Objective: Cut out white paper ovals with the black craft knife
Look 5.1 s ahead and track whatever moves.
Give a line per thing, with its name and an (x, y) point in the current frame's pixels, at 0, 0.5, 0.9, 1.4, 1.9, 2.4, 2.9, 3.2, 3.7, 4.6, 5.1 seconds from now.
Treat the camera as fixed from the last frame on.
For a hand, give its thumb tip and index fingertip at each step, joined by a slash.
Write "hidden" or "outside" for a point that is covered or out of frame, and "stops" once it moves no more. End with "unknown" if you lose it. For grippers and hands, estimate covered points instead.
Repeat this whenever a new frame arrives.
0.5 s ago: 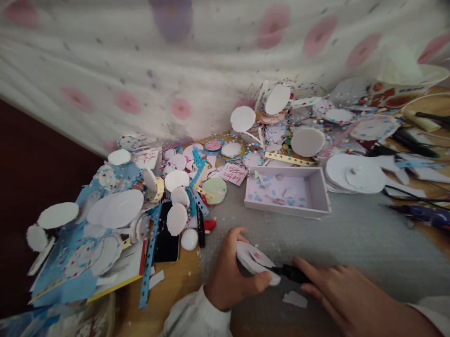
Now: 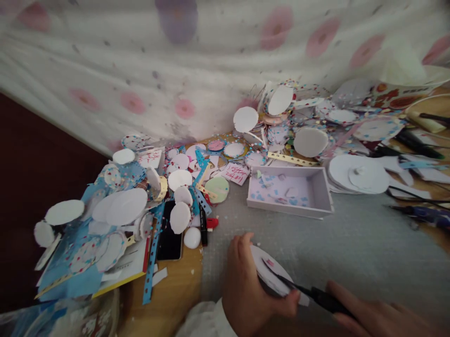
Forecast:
black craft knife: (305, 279) (313, 287) (321, 249) (340, 244) stops
layered white paper oval: (271, 271) (268, 270) (262, 271) (281, 292) (95, 228) (83, 213) stops
small white paper cutout: hidden hidden (268, 253) (304, 282) (337, 297) (299, 273) (296, 286) (298, 304) (287, 270) (268, 250) (272, 251)
left hand: (292, 298)/(255, 236) (281, 298)/(257, 238) (278, 308)/(250, 236) outside/(274, 258) (123, 227)/(56, 228) (296, 265)/(286, 272) (294, 284)/(291, 299) (298, 309)/(294, 324) (286, 272)/(288, 291) (265, 244)/(264, 259) (268, 247)/(272, 264)

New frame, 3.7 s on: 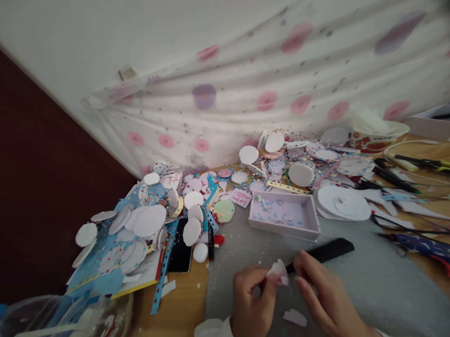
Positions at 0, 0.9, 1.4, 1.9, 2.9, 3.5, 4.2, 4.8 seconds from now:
small white paper cutout: (278, 272) (265, 257) (268, 259) (266, 258) (266, 266) (254, 256) (116, 220) hidden
left hand: (276, 270)/(281, 295) (260, 249)/(262, 268) (264, 253)/(269, 274) (266, 262)/(274, 270) (264, 261)/(271, 281) (251, 245)/(252, 269) (122, 220)/(118, 216) (215, 165)/(213, 157)
right hand: (287, 276)/(290, 285) (268, 262)/(269, 271) (272, 260)/(272, 271) (271, 261)/(273, 272) (271, 265)/(271, 276) (277, 259)/(271, 262) (310, 219)/(308, 214) (313, 221)/(309, 219)

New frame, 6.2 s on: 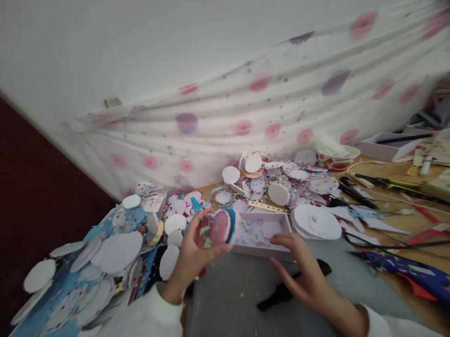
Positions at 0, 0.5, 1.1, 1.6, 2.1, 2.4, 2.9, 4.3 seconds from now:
black craft knife: (287, 290) (287, 290) (287, 290) (287, 290) (286, 294) (299, 287) hidden (261, 273)
pink disc with dotted trim: (220, 227) (247, 274) (224, 265) (216, 259) (214, 266) (210, 263) (223, 261) (238, 271)
blue paper oval: (231, 226) (246, 260) (247, 259) (228, 303) (227, 283) stops
shallow white cardboard box: (262, 234) (262, 234) (262, 234) (262, 234) (262, 234) (262, 234) hidden (252, 222)
left hand: (228, 243)/(211, 211) (255, 297)/(241, 251) (223, 268)/(219, 255) (215, 259)/(210, 248) (216, 272)/(221, 249) (210, 268)/(217, 242) (220, 265)/(221, 244) (252, 297)/(226, 259)
right hand: (275, 258)/(268, 244) (262, 286)/(246, 257) (267, 270)/(254, 253) (256, 318)/(238, 289) (318, 302)/(287, 284) (320, 299)/(299, 279) unknown

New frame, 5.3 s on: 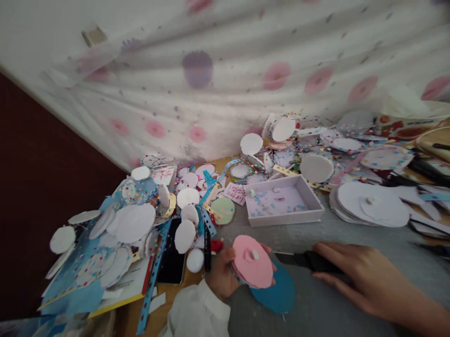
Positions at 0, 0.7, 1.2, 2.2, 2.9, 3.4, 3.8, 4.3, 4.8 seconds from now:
black craft knife: (321, 263) (346, 266) stops
pink disc with dotted trim: (252, 261) (272, 289) (252, 306) (240, 267) stops
thin pink paper piece: hidden (279, 296) (309, 277) (309, 325) (306, 299) (294, 296) outside (210, 267) hidden
left hand: (235, 251)/(269, 254) outside/(278, 263) outside/(265, 286) (310, 326)/outside outside/(301, 323) (296, 298)/(293, 316) (300, 324)/outside (206, 279)/(212, 266) (250, 273)/(242, 242)
right hand: (316, 272)/(310, 259) (284, 289)/(282, 298) (316, 282)/(322, 302) outside/(301, 333) (307, 313)/(300, 326) (299, 301)/(302, 313) (335, 296)/(329, 332) (296, 199)/(288, 189) (322, 269)/(309, 270)

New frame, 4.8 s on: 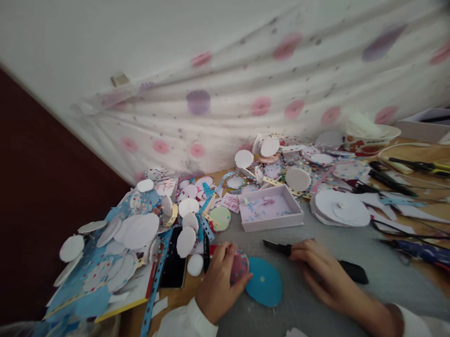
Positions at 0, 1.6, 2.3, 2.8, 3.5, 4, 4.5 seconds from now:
pink disc with dotted trim: (238, 268) (104, 229) stops
round white paper disc: (244, 158) (244, 158) (245, 154) (202, 155) (153, 189) stops
white disc with yellow rim: (235, 183) (235, 183) (235, 183) (235, 183) (235, 183) (231, 176) (214, 205)
dotted paper disc with blue strip: hidden hidden hidden (238, 162) (238, 162) (238, 162) (238, 192)
left hand: (244, 272)/(238, 245) (180, 167)/(165, 153) (249, 153)/(243, 146) (208, 165)/(200, 143) (217, 186)/(215, 182) (228, 179)/(228, 173) (203, 200)/(207, 200)
right hand: (302, 262)/(290, 262) (306, 260)/(297, 261) (307, 251)/(296, 250) (303, 252)/(294, 254) (298, 256)/(291, 261) (301, 253)/(290, 256) (296, 252)/(286, 248)

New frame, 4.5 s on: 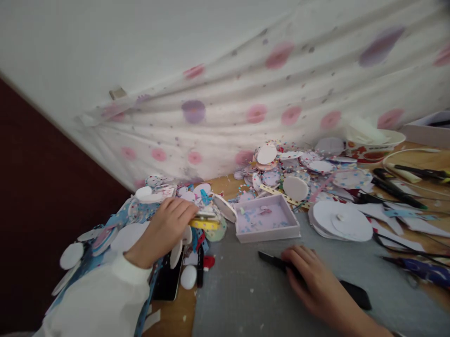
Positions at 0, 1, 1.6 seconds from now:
white disc with yellow rim: (205, 218) (245, 336) outside
dotted paper disc with blue strip: (225, 208) (255, 263) (241, 272)
left hand: (194, 213)/(199, 212) (225, 322)/(236, 319) (228, 334)/(236, 327)
right hand: (291, 268)/(281, 264) (273, 253)/(268, 250) (248, 258)/(247, 259)

